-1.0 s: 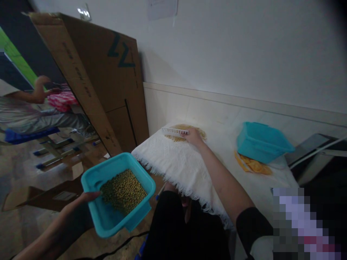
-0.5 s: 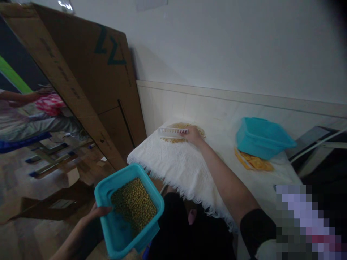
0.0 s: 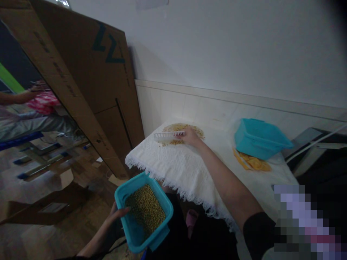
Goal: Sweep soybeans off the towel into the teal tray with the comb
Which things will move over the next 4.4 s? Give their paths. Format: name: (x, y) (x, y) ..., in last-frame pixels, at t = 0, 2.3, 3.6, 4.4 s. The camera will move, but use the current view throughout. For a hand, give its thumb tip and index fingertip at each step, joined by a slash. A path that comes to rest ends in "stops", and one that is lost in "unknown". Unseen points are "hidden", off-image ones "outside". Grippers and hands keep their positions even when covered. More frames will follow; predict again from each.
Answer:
teal tray with soybeans: (144, 212) hidden (147, 201) (148, 201)
white plastic comb: (170, 136) (174, 135) (182, 139) (178, 154)
small batch of soybeans: (170, 143) (174, 143) (172, 153) (173, 155)
right hand: (175, 137)/(177, 138) (180, 138)/(177, 138) (188, 143)/(187, 143) (186, 156)/(180, 155)

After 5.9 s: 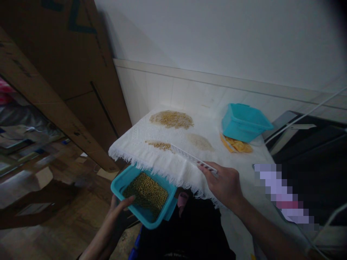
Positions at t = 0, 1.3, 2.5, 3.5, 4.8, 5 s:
teal tray with soybeans: (144, 196) (143, 192) hidden (141, 190) (138, 188) (138, 188)
white plastic comb: (194, 160) (189, 160) (191, 154) (183, 150) (190, 149) (190, 149)
right hand: (202, 163)/(196, 164) (196, 164)/(191, 165) (194, 165)/(190, 169) (189, 153)/(188, 158) (195, 153)/(194, 156) (196, 153)/(195, 155)

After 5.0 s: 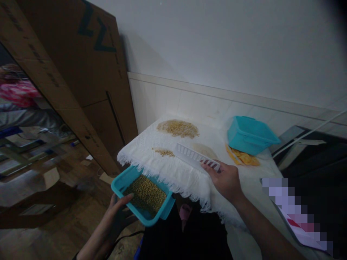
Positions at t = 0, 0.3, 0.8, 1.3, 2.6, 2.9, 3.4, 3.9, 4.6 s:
white plastic comb: (197, 159) (198, 158) (196, 158) (189, 159) (202, 155) (200, 158) (198, 158) (195, 161) (175, 179)
right hand: (203, 162)/(201, 165) (203, 163)/(202, 165) (202, 163)/(201, 166) (196, 162)/(194, 165) (206, 160)/(205, 162) (205, 163)/(205, 165) (203, 164)/(202, 166) (200, 165)/(199, 169) (187, 182)/(177, 181)

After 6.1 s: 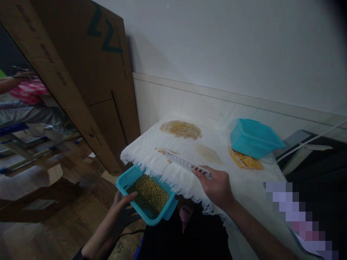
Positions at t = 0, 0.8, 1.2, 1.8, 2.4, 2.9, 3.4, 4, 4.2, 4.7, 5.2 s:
white plastic comb: (188, 165) (195, 159) (196, 161) (194, 159) (196, 161) (191, 162) (185, 161) (189, 160) (192, 159) (187, 158) (183, 162)
right hand: (196, 169)/(190, 169) (202, 162)/(199, 163) (201, 164)/(199, 166) (199, 162)/(197, 166) (201, 166)/(199, 169) (198, 166)/(195, 169) (193, 165)/(190, 167) (195, 166)/(191, 167) (197, 162)/(195, 165) (193, 162)/(191, 165) (190, 166)/(187, 168)

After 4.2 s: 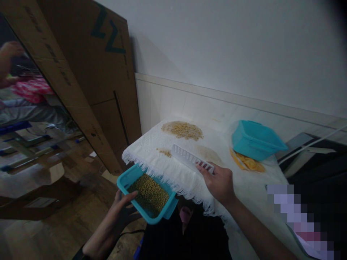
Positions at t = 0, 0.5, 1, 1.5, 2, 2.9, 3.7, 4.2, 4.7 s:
teal tray with soybeans: (146, 194) (146, 193) (145, 192) (143, 189) stops
white plastic comb: (193, 160) (188, 159) (185, 162) (174, 173) (186, 156) (181, 157) (173, 158) (167, 169) (172, 151)
left hand: (141, 190)/(132, 183) (141, 190)/(132, 184) (141, 189)/(131, 183) (137, 186)/(129, 180) stops
right hand: (199, 163)/(196, 166) (194, 163)/(192, 166) (191, 167)/(189, 169) (182, 173)/(179, 175) (192, 161)/(190, 164) (188, 160)/(185, 161) (180, 163)/(177, 165) (175, 170)/(169, 171) (179, 155)/(176, 156)

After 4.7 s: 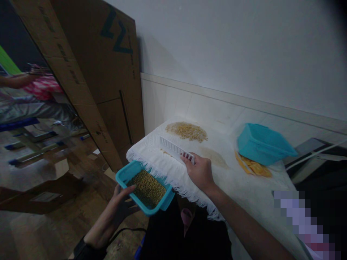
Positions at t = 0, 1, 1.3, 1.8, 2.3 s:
white plastic comb: (177, 152) (172, 152) (169, 154) (164, 160) (188, 152)
right hand: (183, 156)/(181, 157) (179, 158)/(176, 160) (176, 159)/(173, 160) (172, 164)/(167, 163) (193, 156)/(192, 160)

